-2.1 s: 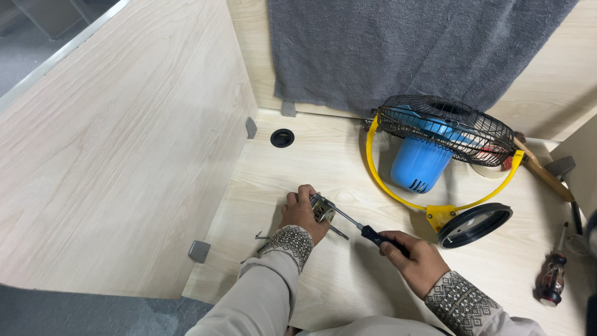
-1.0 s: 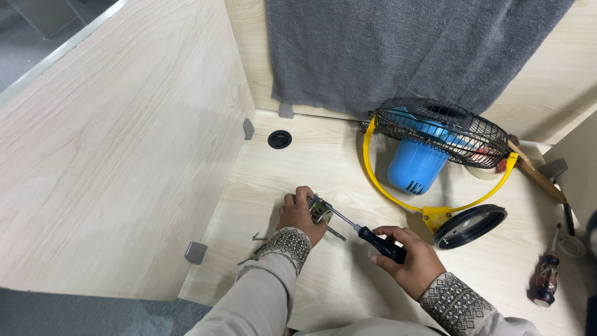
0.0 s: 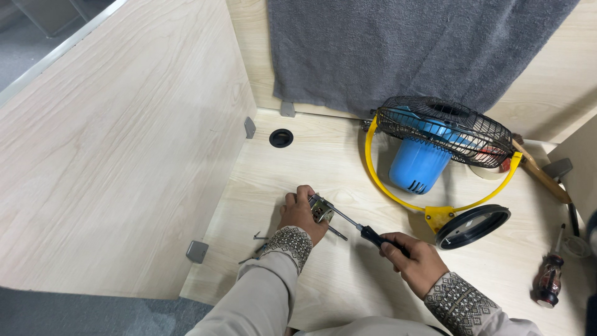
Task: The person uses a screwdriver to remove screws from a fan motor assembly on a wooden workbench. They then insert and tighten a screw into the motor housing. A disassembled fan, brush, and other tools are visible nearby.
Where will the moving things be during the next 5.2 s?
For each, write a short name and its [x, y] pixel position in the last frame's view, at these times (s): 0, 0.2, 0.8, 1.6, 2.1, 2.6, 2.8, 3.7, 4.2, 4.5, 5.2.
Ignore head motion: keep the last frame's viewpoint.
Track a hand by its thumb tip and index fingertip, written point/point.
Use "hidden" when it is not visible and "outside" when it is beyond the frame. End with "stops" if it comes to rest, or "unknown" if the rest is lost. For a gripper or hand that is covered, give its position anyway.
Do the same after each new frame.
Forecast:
right hand: [380, 250]/[381, 240] [375, 260]/[378, 236] [379, 251]/[380, 239] [374, 259]/[378, 234] [376, 252]/[381, 234] [377, 251]/[380, 232] [377, 253]/[381, 231] [381, 251]/[383, 234] [383, 250]/[389, 230] [384, 246]/[392, 236] [384, 247]/[389, 242]

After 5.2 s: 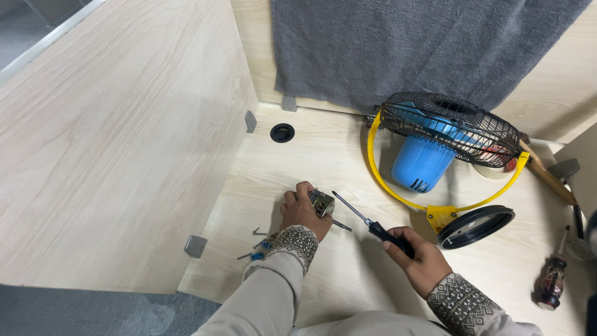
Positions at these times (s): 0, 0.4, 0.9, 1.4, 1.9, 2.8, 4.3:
black-handled screwdriver: [373, 226] [371, 235] [366, 231] [352, 217] stops
metal fan motor with shaft: [322, 204] [323, 207] [326, 228] [331, 234] [336, 237] [333, 244] [332, 244]
left hand: [329, 219]/[311, 189] [337, 223]/[305, 186] [339, 224]/[314, 210] [320, 211]/[321, 215] [326, 214]/[325, 214] stops
right hand: [385, 246]/[389, 241] [386, 264]/[387, 244] [377, 270]/[382, 234] [347, 232]/[345, 213] [343, 221]/[345, 218] [339, 223]/[341, 220] [339, 224]/[342, 222]

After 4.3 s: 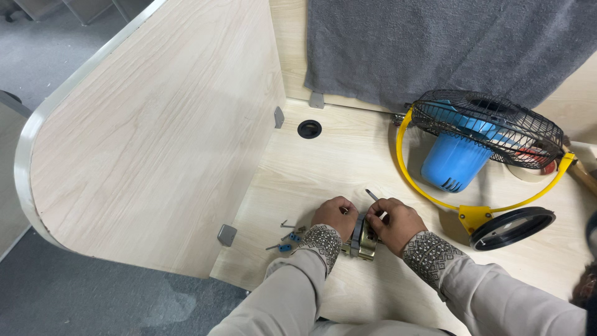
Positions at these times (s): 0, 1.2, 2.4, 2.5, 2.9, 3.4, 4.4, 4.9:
right hand: [369, 218]/[372, 216] [369, 218]/[371, 215] [368, 219]/[371, 215] [368, 219]/[371, 215] [368, 220]/[371, 216] [368, 219]/[372, 216] [374, 226]/[375, 221] [377, 227]/[376, 220]

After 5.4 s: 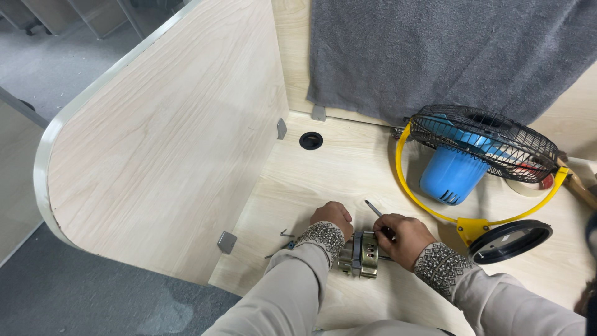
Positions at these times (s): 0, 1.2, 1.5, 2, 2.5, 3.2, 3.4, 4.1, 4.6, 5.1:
long silver screw: [369, 233] [436, 260] [444, 267] [446, 263] [443, 259] [437, 237] [433, 236] [438, 232] [434, 225] [427, 224]
left hand: [347, 230]/[348, 225] [391, 223]/[394, 228] [392, 225]/[402, 221] [406, 226]/[411, 224] [400, 236]/[404, 225] [429, 228]/[431, 232] [429, 226]/[429, 231] [431, 228]/[431, 227] [427, 220]/[428, 218] [423, 218]/[425, 218]
right hand: [380, 237]/[378, 231] [446, 271]/[445, 266] [454, 277]/[453, 271] [456, 273]/[454, 268] [453, 269]/[451, 265] [445, 245]/[444, 243] [442, 247]/[442, 244] [446, 240]/[449, 237] [447, 230]/[440, 229] [444, 225]/[433, 223]

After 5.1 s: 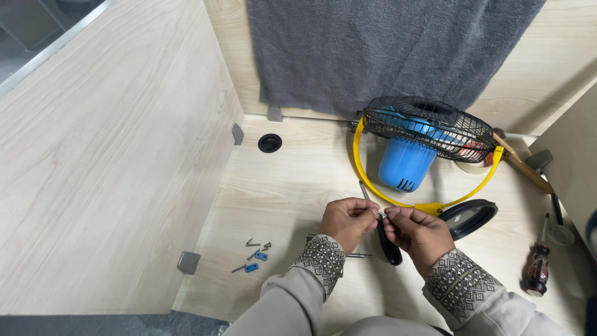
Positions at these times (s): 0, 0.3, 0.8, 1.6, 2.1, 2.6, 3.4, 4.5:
right hand: [396, 213]/[388, 213] [394, 214]/[386, 214] [391, 216]/[387, 213] [389, 215]/[387, 221] stops

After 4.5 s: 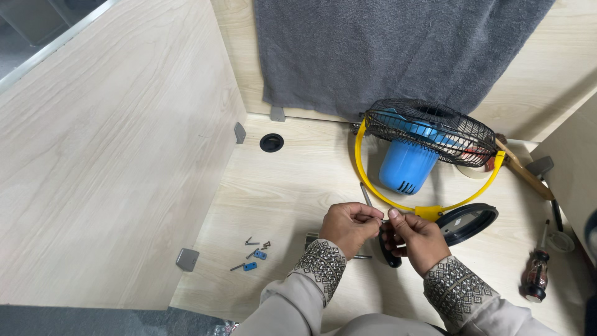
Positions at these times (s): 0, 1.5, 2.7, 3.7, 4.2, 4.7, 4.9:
left hand: [377, 223]/[380, 219] [381, 220]/[382, 210] [385, 211]/[386, 224] [388, 220]/[384, 214] [384, 212]/[389, 220] [388, 220]/[385, 215] [386, 216]/[389, 225]
right hand: [392, 215]/[385, 227] [393, 219]/[388, 216] [395, 215]/[392, 212] stops

